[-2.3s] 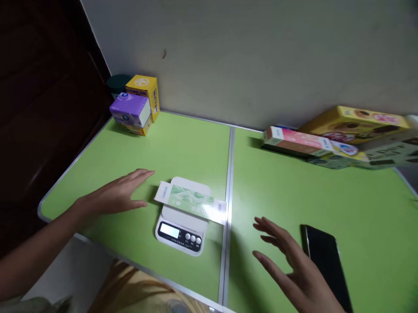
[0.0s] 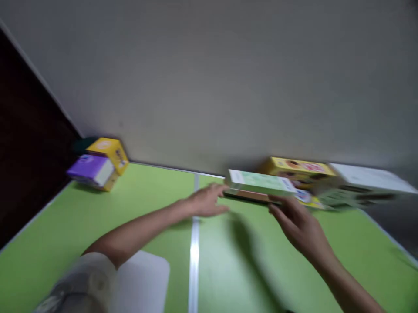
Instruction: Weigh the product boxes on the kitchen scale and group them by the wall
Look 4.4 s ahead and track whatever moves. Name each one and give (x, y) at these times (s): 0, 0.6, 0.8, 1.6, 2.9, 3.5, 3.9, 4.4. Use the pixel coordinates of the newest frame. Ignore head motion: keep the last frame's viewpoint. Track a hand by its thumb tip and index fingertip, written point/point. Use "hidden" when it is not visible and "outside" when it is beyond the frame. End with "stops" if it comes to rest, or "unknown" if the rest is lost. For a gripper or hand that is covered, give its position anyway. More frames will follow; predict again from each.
purple tissue pack: (91, 170) (91, 170) (88, 171) (125, 291) (201, 294) (379, 248) (358, 224) (341, 224)
left hand: (229, 210)/(227, 188) (76, 192)/(64, 175) (77, 183)/(69, 163) outside/(83, 282) outside/(164, 283) outside/(374, 245) (379, 275)/(358, 227) (202, 277)/(210, 227)
right hand: (264, 205)/(261, 199) (91, 193)/(101, 186) (83, 179)/(89, 171) outside/(165, 295) outside outside (397, 233)/(384, 229) (200, 252)/(197, 233)

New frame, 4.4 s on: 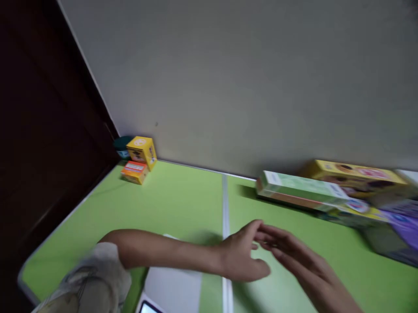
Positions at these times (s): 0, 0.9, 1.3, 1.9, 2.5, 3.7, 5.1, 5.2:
small orange box: (135, 172) (134, 177) (168, 237) (169, 260) (175, 260) outside hidden hidden
left hand: (245, 265)/(249, 222) (129, 195)/(128, 177) (139, 284)/(146, 239) (125, 260)/(133, 221) (155, 277)/(164, 224) outside (136, 164)/(133, 154) (135, 165)/(133, 158)
right hand: (245, 241)/(237, 225) (132, 183)/(137, 172) (165, 264)/(184, 233) outside/(225, 281) (180, 301)/(201, 236) outside (140, 158)/(149, 143) (142, 163)/(151, 147)

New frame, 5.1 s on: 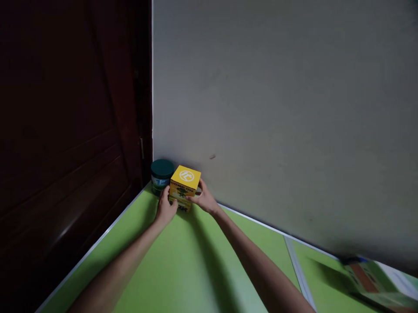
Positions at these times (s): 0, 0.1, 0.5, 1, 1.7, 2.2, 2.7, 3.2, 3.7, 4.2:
yellow box with round logo: (184, 187) (193, 198) outside outside hidden hidden outside outside stops
dark green lidded tub: (161, 175) (161, 175) (161, 175) (161, 175) (161, 175) (161, 175) (161, 175) (161, 175) (161, 175) (173, 188)
left hand: (174, 200)/(170, 185) (179, 207)/(175, 193) outside outside unknown
right hand: (185, 197)/(193, 175) (194, 210)/(201, 185) unknown

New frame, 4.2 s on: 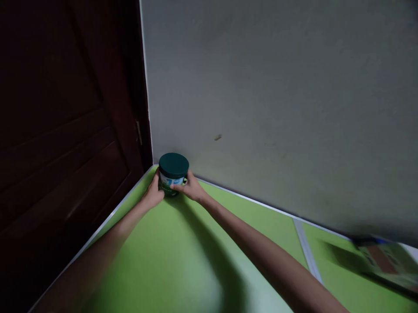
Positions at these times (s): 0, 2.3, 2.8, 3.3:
dark green lidded tub: (173, 173) outside outside hidden
left hand: (169, 196)/(162, 169) outside/(194, 309) outside unknown

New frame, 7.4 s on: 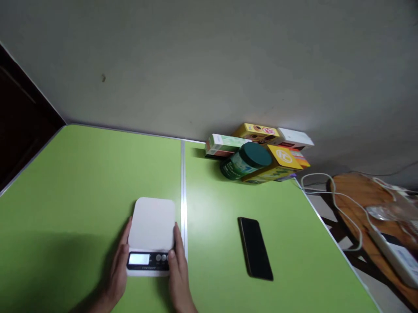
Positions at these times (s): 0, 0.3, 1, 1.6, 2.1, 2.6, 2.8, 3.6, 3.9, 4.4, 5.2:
dark green lidded tub: (247, 162) (247, 162) (256, 159) (220, 175) (165, 204) (167, 197) (170, 200) (87, 124) (68, 118) (62, 118) (62, 118)
left hand: (125, 240)/(128, 220) (130, 237)/(128, 219) (236, 165)/(242, 148) (199, 201)/(205, 164) (133, 231)/(141, 197) (102, 233)/(106, 204) (117, 232)/(120, 202) (50, 126)/(66, 122) (42, 118)/(56, 119) (60, 132)/(60, 129) (251, 192)/(246, 170)
right hand: (172, 250)/(176, 228) (181, 249)/(177, 227) (242, 174)/(260, 163) (199, 202)/(225, 176) (143, 240)/(174, 202) (179, 251)/(199, 217) (162, 251)/(183, 208) (73, 147)/(90, 128) (61, 137)/(79, 120) (70, 144)/(78, 134) (278, 185)/(284, 177)

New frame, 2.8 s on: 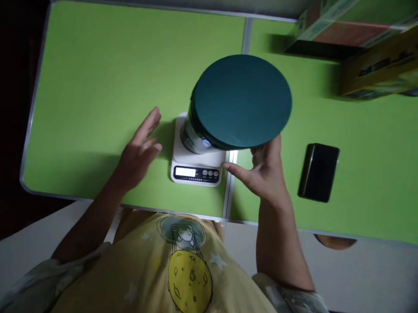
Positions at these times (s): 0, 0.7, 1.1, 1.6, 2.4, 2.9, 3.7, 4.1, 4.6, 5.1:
yellow box with round logo: (380, 68) (380, 68) (380, 68) (380, 68) (380, 68) (394, 74) (212, 117) (221, 119) (239, 119) (33, 40)
dark green lidded tub: (235, 106) outside outside outside stops
left hand: (164, 143)/(161, 107) outside outside outside/(39, 3) (404, 87)/(412, 42) (389, 120)/outside (181, 168)/(170, 121) (135, 160)/(100, 103) (193, 173)/(195, 110) outside/(13, 32)
right hand: (220, 167)/(259, 115) (69, 34)/outside (49, 23)/outside (66, 34)/(70, 15) outside outside (233, 178)/(273, 130) (289, 176)/(333, 149) (221, 171)/(233, 137) (63, 100)/(65, 44)

